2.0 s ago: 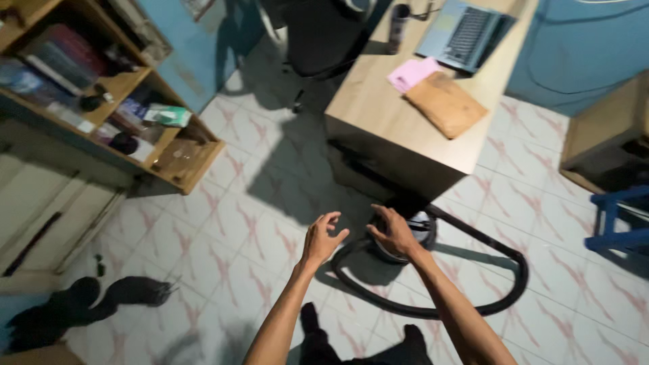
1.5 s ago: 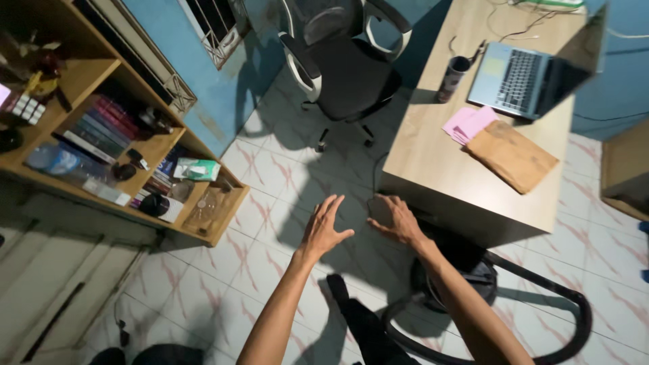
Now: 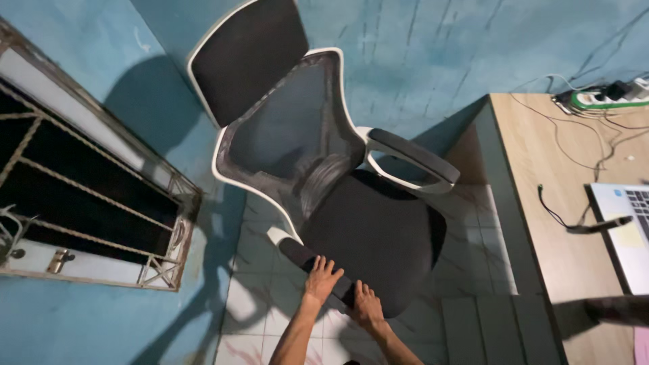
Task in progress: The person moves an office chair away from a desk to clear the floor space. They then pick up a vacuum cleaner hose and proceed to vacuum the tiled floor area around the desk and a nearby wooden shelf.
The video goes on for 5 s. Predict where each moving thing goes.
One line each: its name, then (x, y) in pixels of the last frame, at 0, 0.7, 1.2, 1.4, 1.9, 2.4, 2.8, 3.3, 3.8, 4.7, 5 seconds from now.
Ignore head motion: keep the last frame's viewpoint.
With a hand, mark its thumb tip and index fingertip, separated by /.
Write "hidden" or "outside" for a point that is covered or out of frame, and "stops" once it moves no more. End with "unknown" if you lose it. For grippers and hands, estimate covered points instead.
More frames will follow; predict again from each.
black mesh office chair with white frame: (347, 208) (340, 294) outside outside outside outside outside outside outside outside outside
left hand: (336, 276)/(343, 267) outside outside outside outside outside outside outside outside outside outside
right hand: (344, 314)/(357, 283) outside outside outside outside outside outside outside outside outside outside

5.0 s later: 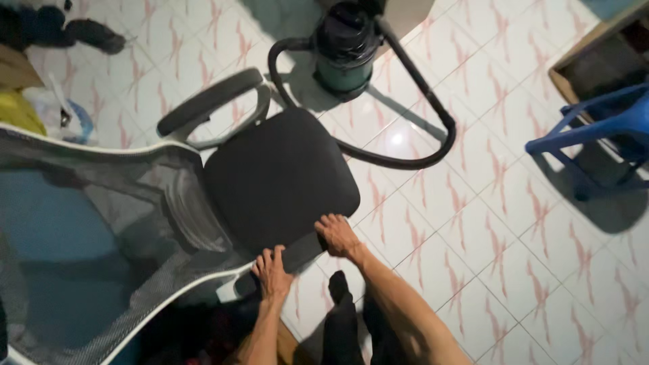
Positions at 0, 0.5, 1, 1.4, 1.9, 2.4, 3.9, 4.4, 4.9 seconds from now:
black mesh office chair with white frame: (233, 195) (274, 234) (346, 226) (415, 225) (517, 233) (590, 264) outside outside outside
left hand: (284, 272)/(283, 247) (339, 338)/(341, 308) outside/(426, 338) outside/(484, 354) (538, 355)/(565, 355) (616, 334)/(639, 341) outside outside (611, 295)/(629, 267)
right hand: (332, 240)/(320, 228) (392, 313)/(380, 293) (469, 360)/(470, 336) outside outside outside outside outside (642, 295)/outside

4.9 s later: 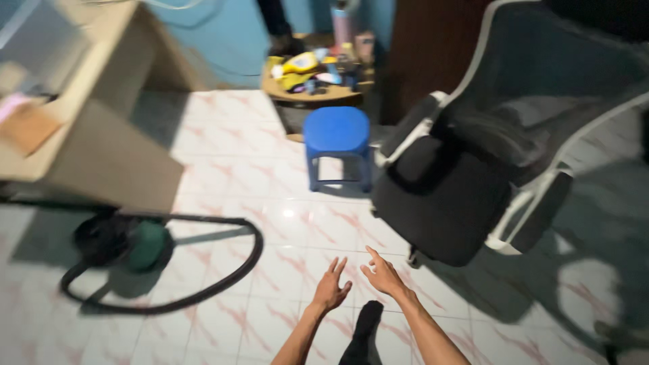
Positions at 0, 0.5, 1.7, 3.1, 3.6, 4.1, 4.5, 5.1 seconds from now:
black vacuum cleaner hose and wand: (122, 214) (122, 214) (122, 214) (152, 217) (121, 217) (20, 225) (16, 233) outside
left hand: (350, 283)/(344, 255) (225, 335)/(219, 317) (36, 307)/(41, 305) (111, 236)/(100, 229) (111, 232)/(100, 230) (122, 243)/(114, 241) (121, 245)/(114, 246) (65, 255)/(80, 245)
right hand: (362, 267)/(368, 246) (256, 318)/(250, 289) (52, 285)/(60, 270) (172, 227)/(174, 208) (142, 222)/(144, 215) (48, 242)/(58, 234) (43, 249)/(55, 244) (19, 267)/(34, 249)

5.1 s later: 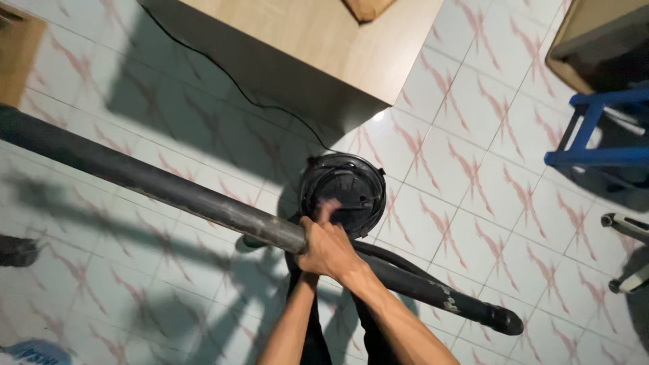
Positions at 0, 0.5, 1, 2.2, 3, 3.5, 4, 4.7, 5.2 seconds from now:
black vacuum cleaner hose and wand: (238, 215) outside outside outside outside outside outside outside outside
left hand: (333, 227)/(339, 206) (319, 347)/(315, 308) outside (78, 310)/(93, 300) outside/(21, 268) outside outside outside outside
right hand: (303, 255)/(305, 217) outside/(258, 320) outside outside outside outside outside outside outside

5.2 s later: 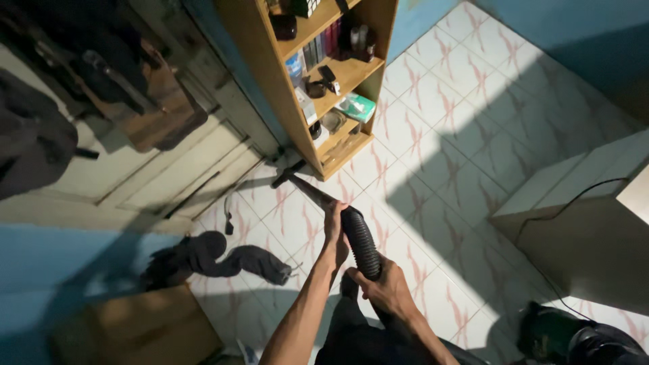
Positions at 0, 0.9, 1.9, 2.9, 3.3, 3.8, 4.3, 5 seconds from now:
black vacuum cleaner hose and wand: (322, 200) (322, 205) (335, 220) (331, 216) (355, 248) (343, 230) (311, 190) (342, 228)
left hand: (343, 203)/(344, 206) (340, 209)/(343, 213) (363, 224)/(357, 225) (354, 223)/(348, 221) (378, 254)/(371, 251) (368, 236)/(364, 239) (332, 204)/(328, 202) (366, 232)/(360, 233)
right hand: (351, 272)/(362, 272) (341, 264)/(343, 274) (364, 283)/(368, 300) (353, 279)/(357, 292) (384, 320)/(391, 336) (367, 296)/(371, 311) (324, 249)/(329, 265) (366, 292)/(370, 309)

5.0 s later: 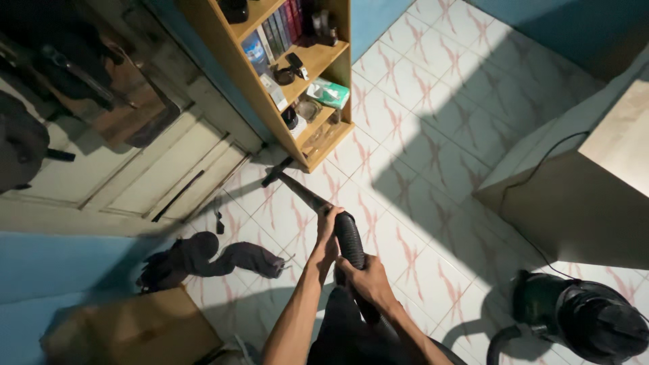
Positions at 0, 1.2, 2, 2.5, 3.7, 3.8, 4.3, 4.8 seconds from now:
black vacuum cleaner hose and wand: (315, 203) (377, 227) (397, 180) (440, 133) (494, 69) (496, 64) (497, 47) (485, 41)
left hand: (341, 206)/(337, 209) (402, 228)/(392, 226) (423, 182)/(412, 182) (460, 140)/(449, 141) (512, 79)/(500, 83) (516, 73)/(504, 78) (519, 58)/(505, 65) (503, 54)/(492, 60)
right hand: (340, 259)/(346, 275) (421, 288)/(426, 301) (445, 228)/(449, 242) (491, 177)/(497, 194) (553, 103)/(556, 121) (555, 95)/(557, 115) (555, 76)/(561, 96) (546, 67)/(552, 86)

